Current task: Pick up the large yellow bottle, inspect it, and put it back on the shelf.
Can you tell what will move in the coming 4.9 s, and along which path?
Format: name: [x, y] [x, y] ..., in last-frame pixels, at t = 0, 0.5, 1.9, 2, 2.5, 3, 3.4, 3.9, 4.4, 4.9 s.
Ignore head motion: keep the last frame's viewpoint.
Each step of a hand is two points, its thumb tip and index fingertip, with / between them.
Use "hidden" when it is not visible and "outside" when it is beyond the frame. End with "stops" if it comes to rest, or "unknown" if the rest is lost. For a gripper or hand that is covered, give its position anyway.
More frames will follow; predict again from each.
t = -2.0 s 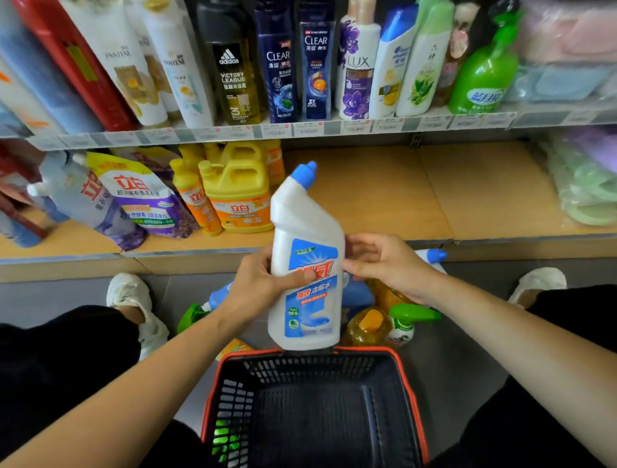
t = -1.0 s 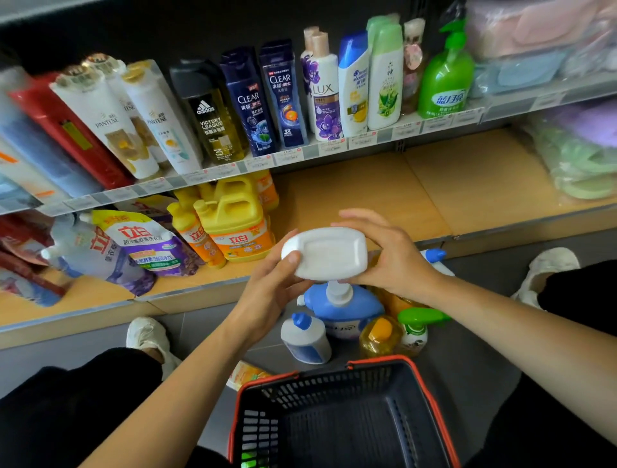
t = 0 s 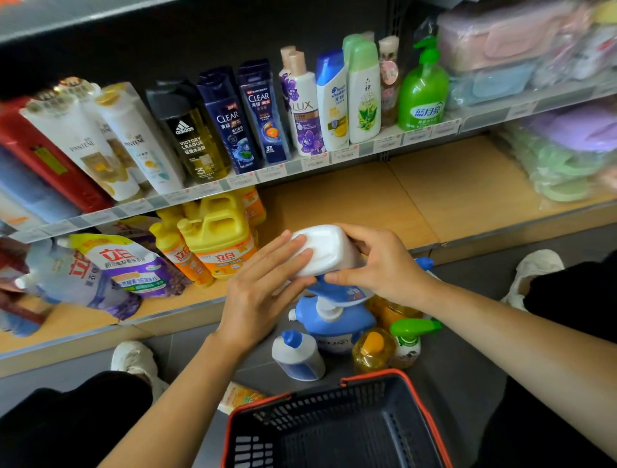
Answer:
white toilet cleaner bottle with blue cap: [326, 259] [338, 261] [368, 214] [362, 219] [369, 244] [394, 207] [408, 202] [402, 197] [404, 193] [398, 187]
white toilet cleaner bottle with blue cap: [426, 268] [426, 268] [426, 268] [426, 268] [426, 268] [441, 260] [440, 258] [469, 213] [472, 178] [459, 177]
left hand: [307, 276]/[303, 248] [309, 266]/[306, 238] [321, 266]/[305, 247] [309, 257]/[295, 240] [342, 228]/[331, 205] [387, 195]/[378, 177] [405, 196]/[393, 170] [393, 217]/[376, 189] [393, 219]/[379, 204] [412, 209]/[379, 191]
right hand: [326, 275]/[322, 227] [333, 263]/[328, 224] [406, 198]/[408, 167] [410, 212]/[408, 181] [417, 282]/[411, 261] [417, 271]/[420, 258] [413, 266]/[420, 263] [454, 205]/[463, 211] [474, 156]/[475, 155] [462, 164]/[459, 160]

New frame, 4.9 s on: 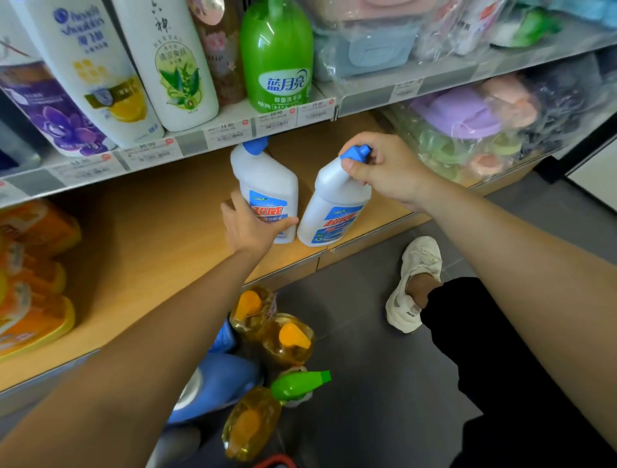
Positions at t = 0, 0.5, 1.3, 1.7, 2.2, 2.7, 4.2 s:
white toilet cleaner bottle with blue cap: [268, 191] [262, 197] [220, 184] stops
white toilet cleaner bottle with blue cap: [335, 201] [312, 202] [261, 192] [253, 195] [232, 201] stops
white toilet cleaner bottle with blue cap: [174, 447] [174, 447] [174, 447] [174, 447] [174, 447] [174, 447] [59, 332]
spray bottle with green trigger: [296, 388] [296, 388] [296, 388] [296, 388] [295, 389] [296, 391] [194, 244]
left hand: [292, 216]/[248, 192] [263, 232]/[249, 207] [238, 271]/[242, 259] [202, 362]/[204, 352] [181, 381]/[189, 347] [159, 445]/[160, 389] outside
right hand: [343, 163]/[338, 158] [327, 217]/[333, 171] [267, 197]/[289, 156] [268, 209]/[291, 156] [282, 407]/[276, 383] [294, 406]/[277, 376] [181, 216]/[178, 177]

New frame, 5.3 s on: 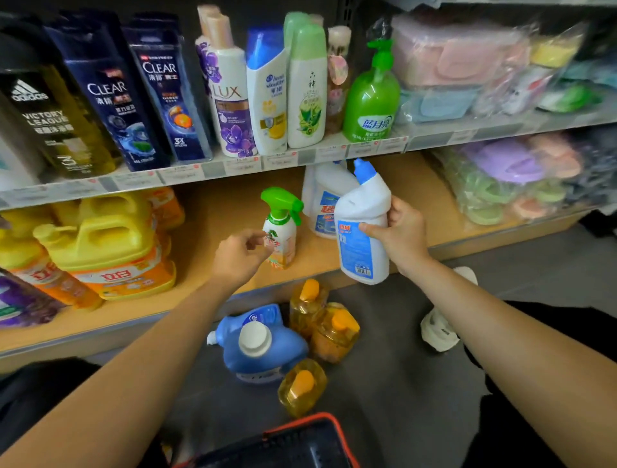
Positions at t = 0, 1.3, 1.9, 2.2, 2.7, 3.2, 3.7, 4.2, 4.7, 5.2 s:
white toilet cleaner bottle with blue cap: [363, 230] [336, 219] [339, 214] stops
spray bottle with green trigger: [281, 232] [283, 216] [288, 196] stops
large blue detergent jug: [263, 351] [263, 351] [263, 351] [263, 351] [260, 363] [218, 379] [207, 381] [232, 249] [236, 233] [246, 214]
left hand: [271, 247]/[265, 238] [286, 231]/[271, 206] [293, 237]/[281, 218] [286, 307]/[285, 305] [240, 387]/[250, 354] [189, 400]/[189, 366] [160, 378]/[163, 338] [199, 272]/[184, 235] [214, 250]/[186, 216] [224, 247]/[201, 208]
right hand: [360, 228]/[371, 205] [328, 222]/[348, 188] [335, 220]/[353, 185] [338, 249]/[360, 207] [300, 407]/[288, 381] [243, 389]/[239, 343] [212, 384]/[220, 358] [229, 251]/[252, 241] [249, 231]/[255, 218] [261, 214]/[281, 197]

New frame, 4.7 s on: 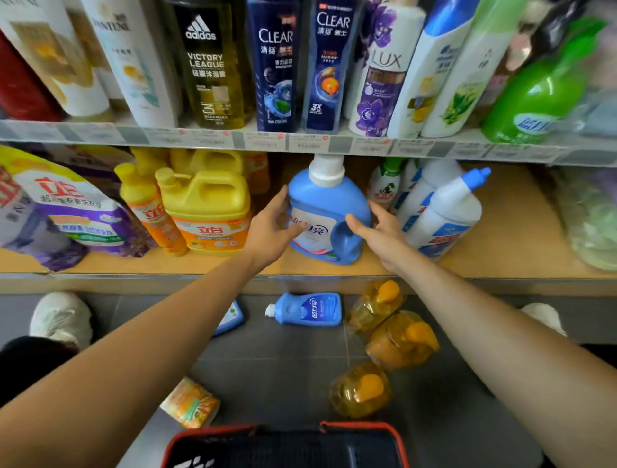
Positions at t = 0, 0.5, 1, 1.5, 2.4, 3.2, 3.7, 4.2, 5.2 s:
large blue detergent jug: [327, 214] [338, 198] [333, 190] stops
small blue detergent bottle: [228, 317] [228, 317] [228, 317] [208, 319] [210, 322] [253, 298] [251, 305] [298, 265] [316, 233]
small blue detergent bottle: [307, 310] [307, 310] [307, 310] [304, 308] [313, 327] [334, 258] [366, 232] [366, 229] [362, 237]
left hand: [305, 227]/[285, 187] [312, 226]/[299, 181] [272, 268]/[279, 251] [187, 337]/[183, 311] [185, 357]/[177, 324] [258, 293]/[238, 289] [253, 317]/[246, 289] [298, 263]/[293, 236] [304, 271]/[294, 228]
right hand: [345, 216]/[351, 204] [356, 201]/[377, 187] [330, 249]/[332, 234] [292, 332]/[291, 301] [296, 350]/[288, 328] [331, 258]/[335, 224] [365, 234]/[374, 202] [367, 232]/[378, 200] [386, 260]/[397, 229]

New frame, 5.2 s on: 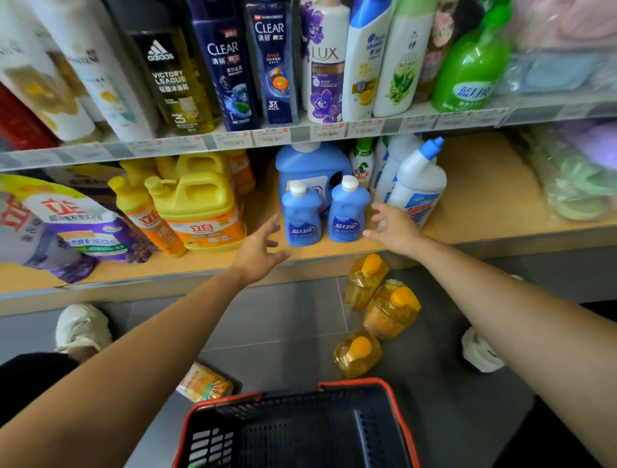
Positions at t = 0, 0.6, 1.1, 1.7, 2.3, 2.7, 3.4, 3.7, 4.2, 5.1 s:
spray bottle with green trigger: [201, 383] [201, 383] [201, 383] [185, 378] [212, 355] [206, 348] [216, 336] [217, 336] [221, 338] [388, 196]
spray bottle with green trigger: outside outside outside outside [154, 441] [150, 402] [158, 395] [167, 389] [171, 375] [306, 234]
black shopping basket with red rim: [297, 429] outside outside [327, 459] stops
left hand: [290, 253]/[278, 215] [192, 420]/[193, 415] outside/[191, 450] outside [124, 423]/[119, 399] [115, 410]/[99, 392] [134, 391]/[121, 371] [143, 395]/[133, 374] [147, 377]/[139, 354] [311, 209]/[308, 179]
right hand: [365, 235]/[373, 205] [267, 416]/[254, 387] [269, 406]/[258, 394] [187, 398]/[201, 367] [227, 372]/[227, 347] [194, 374]/[186, 345] [221, 349]/[218, 323] [235, 316]/[245, 302] [222, 331]/[207, 313] [396, 159]/[395, 135]

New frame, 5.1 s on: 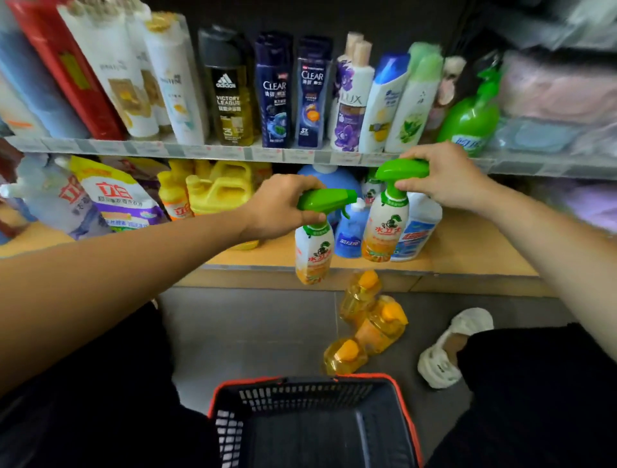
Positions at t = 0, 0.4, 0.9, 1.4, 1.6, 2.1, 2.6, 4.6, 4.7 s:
spray bottle with green trigger: [387, 217] [383, 230] [372, 226] [371, 210] [375, 209] [381, 182] stops
spray bottle with green trigger: [314, 241] [323, 237] [308, 234] [321, 232] [333, 230] [367, 229] [375, 225] stops
amber bottle with orange pump: [345, 356] [345, 356] [345, 356] [345, 356] [345, 356] [345, 356] [345, 356] [306, 338] [292, 320]
left hand: [323, 218]/[323, 194] [326, 223]/[326, 202] [312, 218]/[310, 198] [325, 216]/[323, 195] [338, 210]/[336, 192] [372, 213]/[369, 194] [347, 216]/[353, 191] [320, 326]/[317, 309] [305, 310]/[302, 294]
right hand: [397, 188]/[397, 169] [388, 208]/[395, 200] [375, 209]/[379, 194] [380, 195]/[379, 173] [385, 202]/[383, 175] [384, 204]/[380, 190] [396, 200]/[394, 186] [371, 279]/[360, 275] [370, 281]/[356, 275]

